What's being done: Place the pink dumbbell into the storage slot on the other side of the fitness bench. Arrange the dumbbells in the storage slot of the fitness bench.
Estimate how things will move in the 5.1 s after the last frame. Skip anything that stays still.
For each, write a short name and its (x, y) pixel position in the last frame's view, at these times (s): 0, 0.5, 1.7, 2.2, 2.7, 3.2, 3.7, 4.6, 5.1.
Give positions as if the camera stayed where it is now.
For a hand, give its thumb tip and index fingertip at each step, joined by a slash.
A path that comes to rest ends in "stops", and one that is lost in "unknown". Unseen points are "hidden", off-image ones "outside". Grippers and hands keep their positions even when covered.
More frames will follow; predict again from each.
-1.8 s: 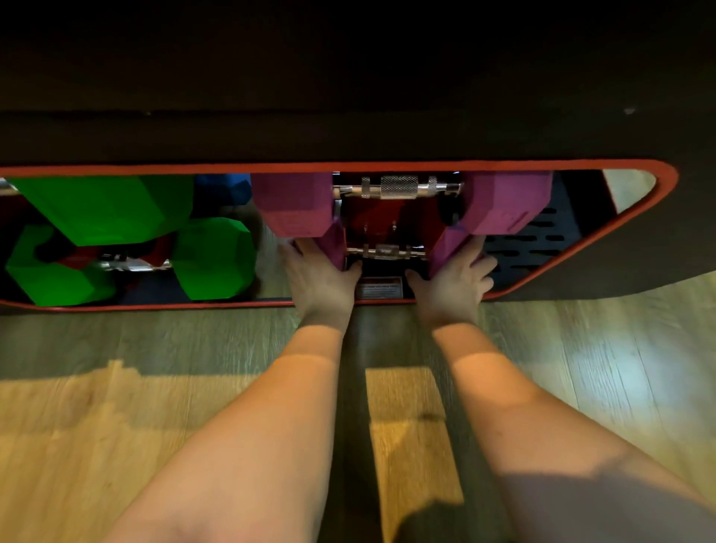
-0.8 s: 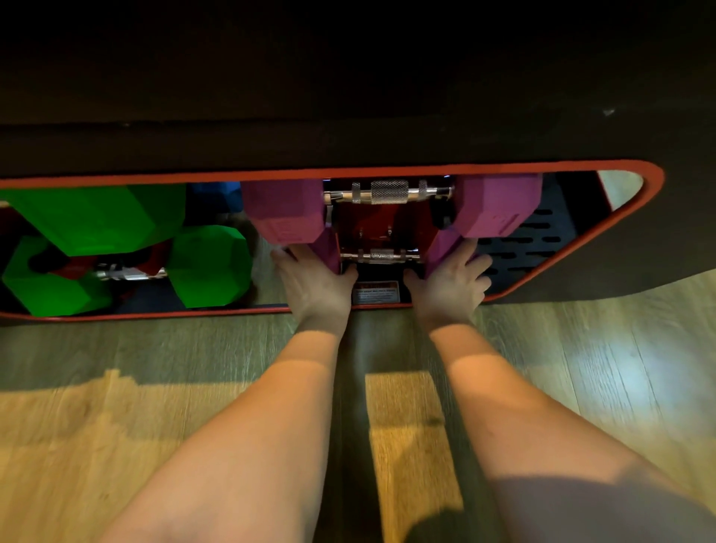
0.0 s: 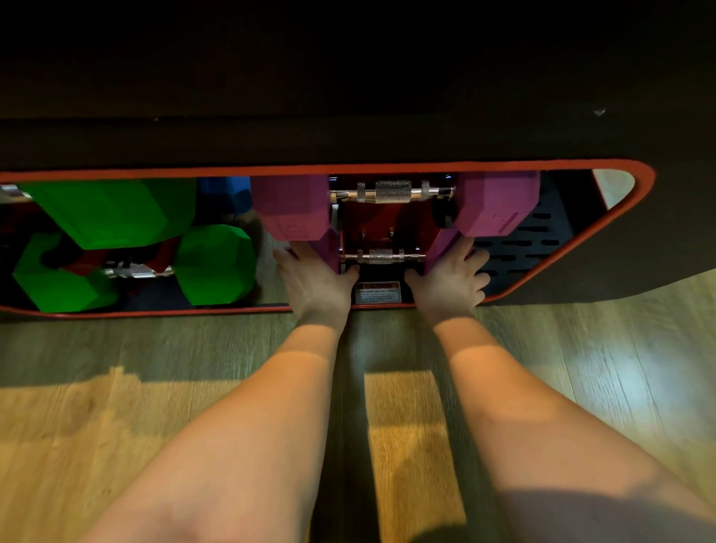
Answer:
left hand: (354, 263)/(294, 240) (369, 243)/(292, 229) (356, 238)/(259, 194) (163, 290)/(161, 301) outside (34, 286)/outside (80, 278)/(16, 249) unknown
right hand: (411, 272)/(464, 244) (404, 238)/(484, 232) (411, 213)/(517, 219) (172, 254)/(204, 229) (53, 218)/(157, 157) (177, 270)/(227, 253) (182, 291)/(212, 243) unknown

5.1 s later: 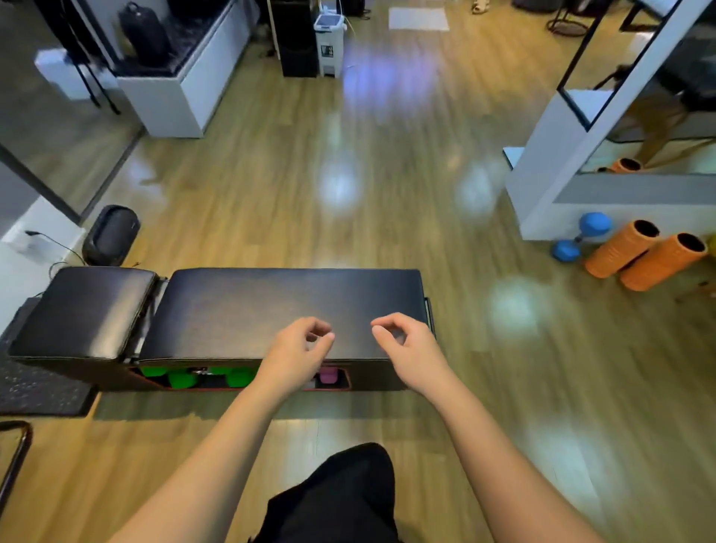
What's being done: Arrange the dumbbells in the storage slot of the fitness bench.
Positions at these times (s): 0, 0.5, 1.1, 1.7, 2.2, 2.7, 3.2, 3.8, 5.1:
left hand: (331, 333)/(332, 332) (401, 250)/(401, 250) (437, 181)/(438, 182) (376, 143)/(374, 148) (325, 120)/(322, 127) (317, 110)/(317, 115) (287, 149)/(287, 147) (301, 229)/(301, 231) (316, 304)/(343, 314)
right hand: (375, 327)/(369, 330) (453, 228)/(448, 233) (483, 154)/(479, 159) (396, 113)/(392, 118) (333, 102)/(331, 107) (303, 90)/(303, 95) (271, 131)/(271, 135) (278, 223)/(278, 223) (292, 304)/(262, 310)

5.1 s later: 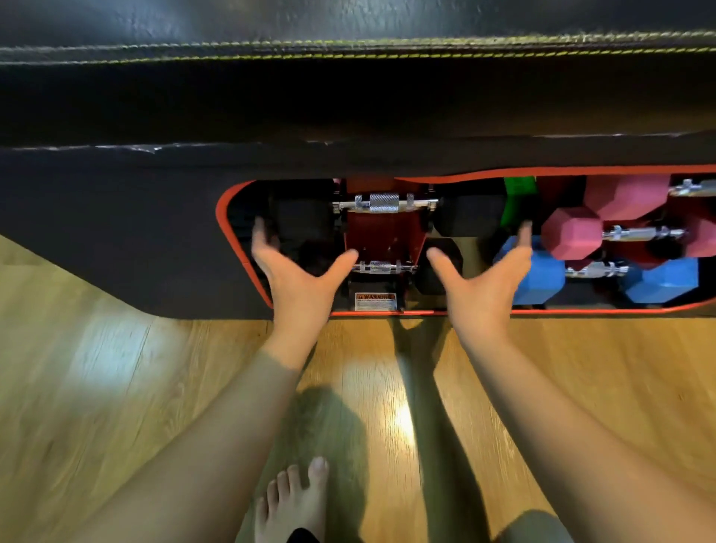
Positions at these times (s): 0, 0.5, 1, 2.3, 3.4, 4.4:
left hand: (352, 253)/(267, 224) (355, 279)/(309, 246) (397, 292)/(334, 267) (690, 217)/(609, 219) (637, 266)/(569, 275) (592, 268)/(545, 257)
right hand: (431, 252)/(520, 227) (401, 280)/(441, 243) (439, 281)/(463, 259) outside (660, 255)/outside (641, 263)/outside

